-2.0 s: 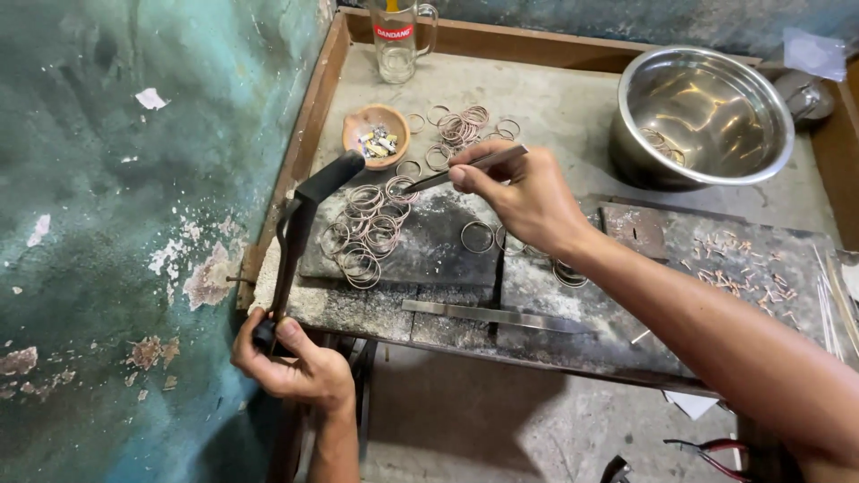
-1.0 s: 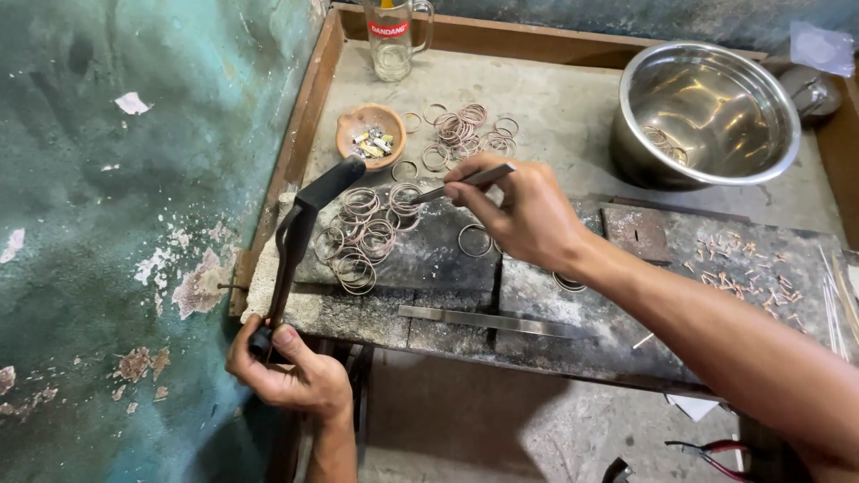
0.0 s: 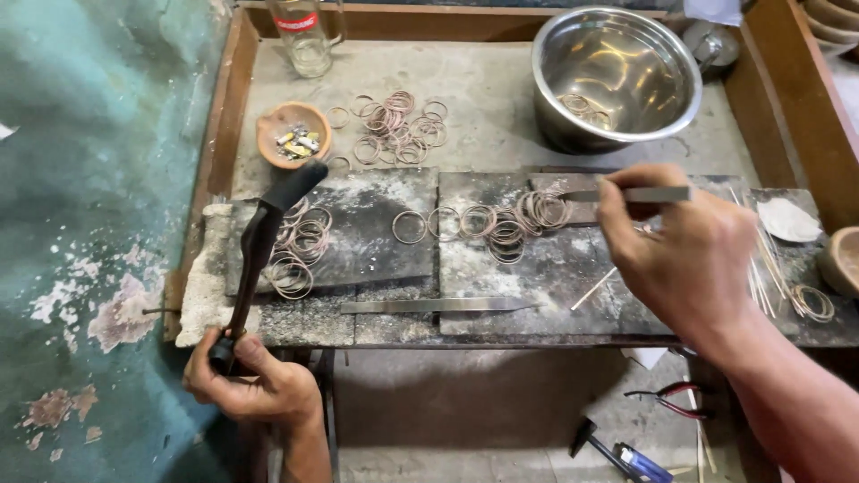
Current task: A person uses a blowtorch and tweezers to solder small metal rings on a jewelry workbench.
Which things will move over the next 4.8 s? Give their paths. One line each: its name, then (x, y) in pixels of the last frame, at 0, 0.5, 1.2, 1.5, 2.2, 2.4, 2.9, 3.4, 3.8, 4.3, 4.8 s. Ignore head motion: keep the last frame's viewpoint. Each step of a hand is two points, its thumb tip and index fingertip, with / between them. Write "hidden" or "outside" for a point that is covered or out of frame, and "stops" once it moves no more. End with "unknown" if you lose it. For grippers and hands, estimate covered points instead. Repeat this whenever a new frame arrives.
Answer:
black blowtorch: (262, 232) (213, 233) (203, 239) (203, 240) (215, 237) (218, 236) (226, 232) (217, 232) (217, 235) (225, 233) (233, 228)
long steel tweezers: (624, 195) (377, 201) (353, 202) (354, 198) (549, 173) (591, 164) (566, 168) (407, 210) (381, 219) (661, 210) (555, 241)
bunch of copper rings: (309, 239) (309, 239) (306, 239) (308, 234) (472, 210) (493, 195) stops
copper ring: hidden hidden hidden hidden (321, 242) (321, 242) (321, 242) (321, 242) (318, 242) (541, 209) (538, 213)
left hand: (238, 341)/(211, 334) (204, 353)/(181, 348) (196, 360)/(170, 355) (197, 359)/(172, 354) (212, 352)/(186, 344) (213, 352)/(188, 345) (217, 349)/(193, 342) (206, 353)/(183, 348) (204, 356)/(181, 351) (215, 352)/(188, 345) (218, 348)/(192, 341)
right hand: (602, 186)/(622, 182) (358, 214)/(358, 205) (335, 214)/(336, 210) (340, 209)/(337, 206) (530, 191)/(527, 173) (567, 180)/(570, 162) (545, 169)/(549, 167) (395, 217)/(391, 206) (369, 224)/(367, 218) (638, 201)/(642, 186) (537, 257)/(532, 232)

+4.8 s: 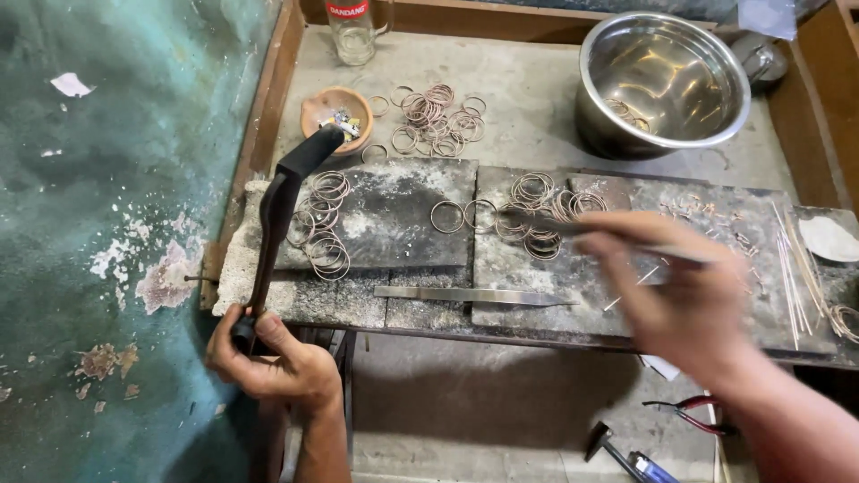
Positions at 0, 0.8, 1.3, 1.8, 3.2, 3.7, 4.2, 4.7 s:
black blowtorch: (279, 204) (270, 203) (254, 207) (273, 204) (250, 208) (247, 207) (266, 208) (275, 205)
long steel tweezers: (604, 236) (379, 253) (592, 199) (703, 235) (379, 158) (556, 153) (739, 207) (572, 275)
bunch of copper rings: (327, 255) (326, 255) (476, 210) (576, 240) hidden (575, 240) (575, 240) hidden
bunch of copper rings: (329, 188) (329, 188) (329, 188) (329, 188) (331, 193) (446, 170) (589, 189) (570, 204)
right hand: (584, 251)/(580, 226) (369, 265)/(356, 254) (574, 215)/(571, 200) (685, 242)/(683, 230) (367, 166)/(364, 162) (545, 160)/(540, 144) (727, 194)/(724, 195) (539, 277)/(532, 255)

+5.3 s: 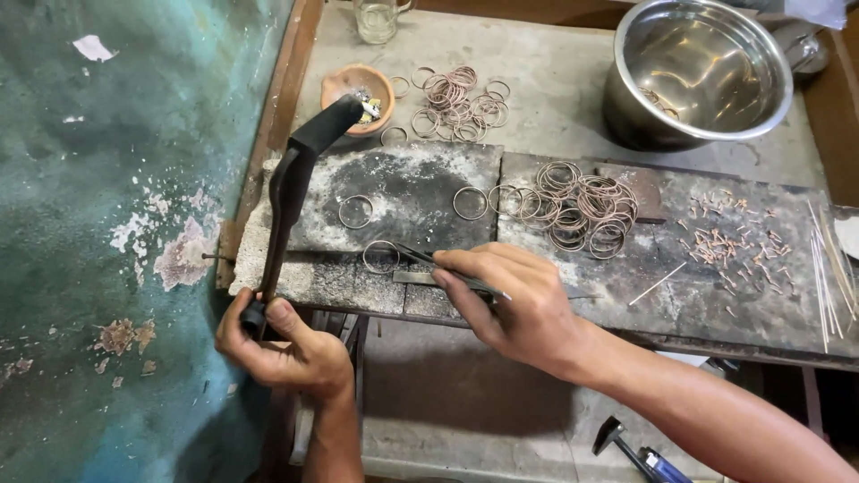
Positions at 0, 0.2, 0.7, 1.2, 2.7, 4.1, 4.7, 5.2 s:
black blowtorch: (289, 185) (287, 183) (301, 180) (286, 177) (526, 166) (634, 214) (631, 214) (615, 196)
long steel tweezers: (452, 272) (502, 260) (787, 235) (467, 220) (729, 375) (648, 349) (648, 349) (713, 388)
flat steel clamping tweezers: (436, 279) (436, 279) (436, 279) (436, 279) (436, 279) (533, 286) (536, 286) (540, 279)
copper ring: (381, 256) (410, 251) (642, 212) hidden hidden hidden hidden hidden
copper ring: (356, 211) (356, 211) (356, 211) (356, 211) (588, 295) (588, 294) (592, 295) (597, 292)
left hand: (270, 306)/(244, 297) (272, 305)/(247, 296) (284, 298)/(260, 288) (271, 303)/(245, 296) (446, 266)/(438, 234) (516, 296)/(527, 264) (519, 296)/(522, 268) (543, 291)/(500, 261)
right hand: (438, 280)/(439, 263) (494, 268)/(487, 250) (786, 217)/(775, 222) (457, 228)/(454, 210) (700, 369)/(715, 367) (672, 362)/(661, 347) (674, 359)/(662, 349) (720, 385)/(719, 382)

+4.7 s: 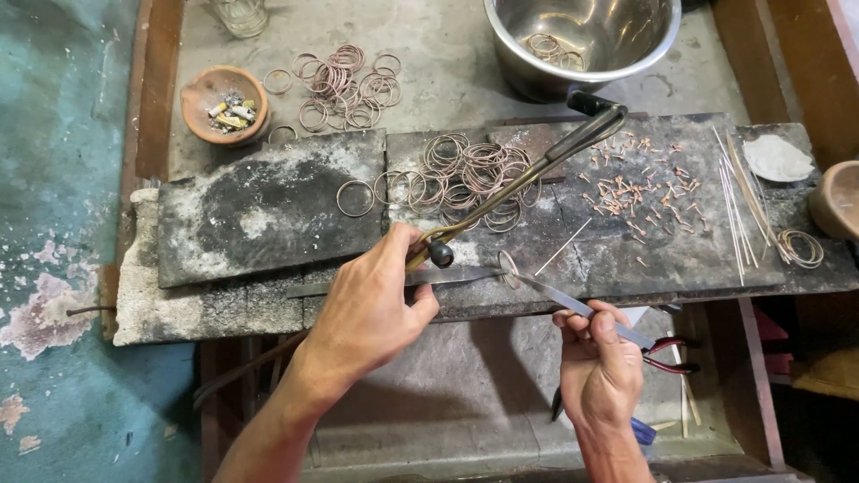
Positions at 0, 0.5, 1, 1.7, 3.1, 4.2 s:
black blowtorch: (523, 178) (492, 164) (338, 249) (406, 296) (395, 317) (398, 316)
long steel tweezers: (582, 310) (645, 340) (618, 322) (639, 308) (636, 318) (637, 320)
flat steel clamping tweezers: (423, 278) (400, 276) stops
left hand: (425, 286)/(423, 256) (432, 281)/(387, 256) (252, 357)/(231, 322) (280, 353)/(246, 300) (240, 374)/(220, 317) (255, 372)/(227, 312)
right hand: (606, 317)/(596, 307) (650, 336)/(650, 332) (619, 315)/(617, 310) (643, 321)/(652, 305) (635, 332)/(649, 320) (637, 333)/(649, 321)

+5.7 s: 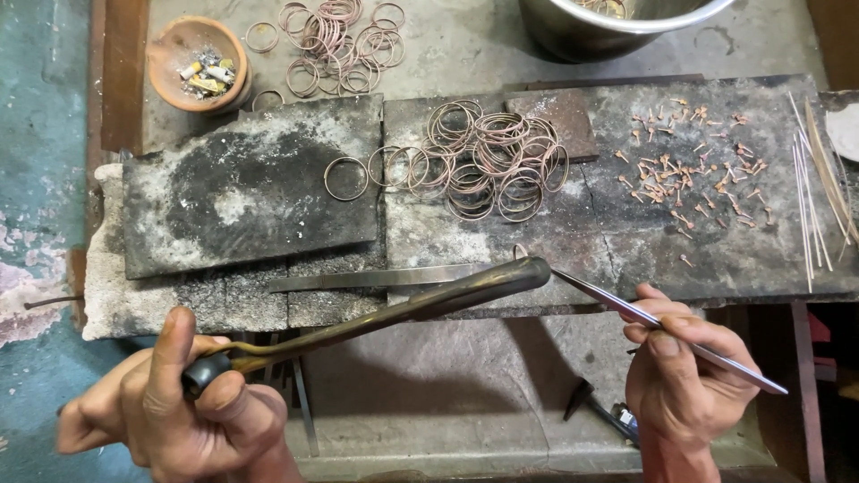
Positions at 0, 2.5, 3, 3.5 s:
black blowtorch: (389, 315) hidden hidden (303, 270)
long steel tweezers: (667, 330) (803, 334) (803, 336) (771, 370)
tiny copper pin: hidden (663, 228) (660, 230) (633, 285)
right hand: (661, 340)/(675, 328) (768, 313)/(792, 308) (770, 312)/(794, 308) (728, 344)/(741, 338)

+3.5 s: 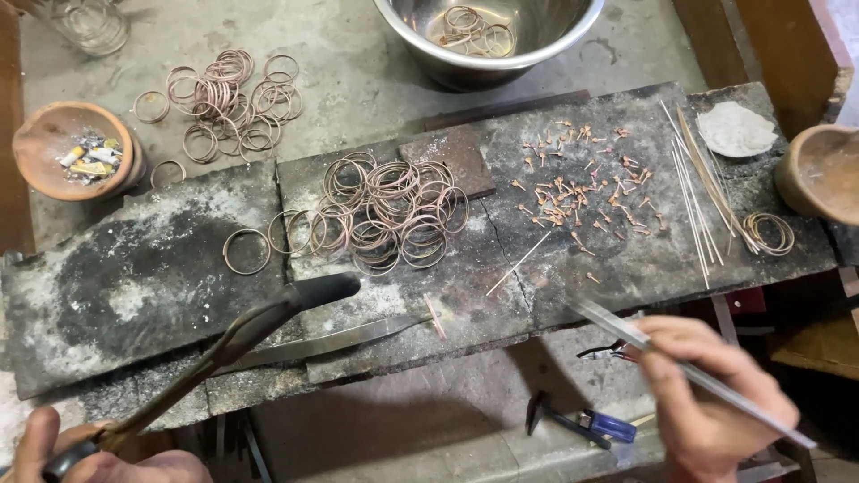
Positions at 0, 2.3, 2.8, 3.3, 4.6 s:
long steel tweezers: (691, 372) (741, 291) (725, 266) (731, 332) (679, 392)
tiny copper pin: (564, 301) (493, 307) stops
tiny copper pin: hidden (615, 202) (611, 196) (598, 294) (560, 296)
right hand: (651, 351)/(662, 342) (713, 266)/(729, 264) (696, 239)/(709, 236) (684, 331)/(695, 318) (678, 388)/(679, 380)

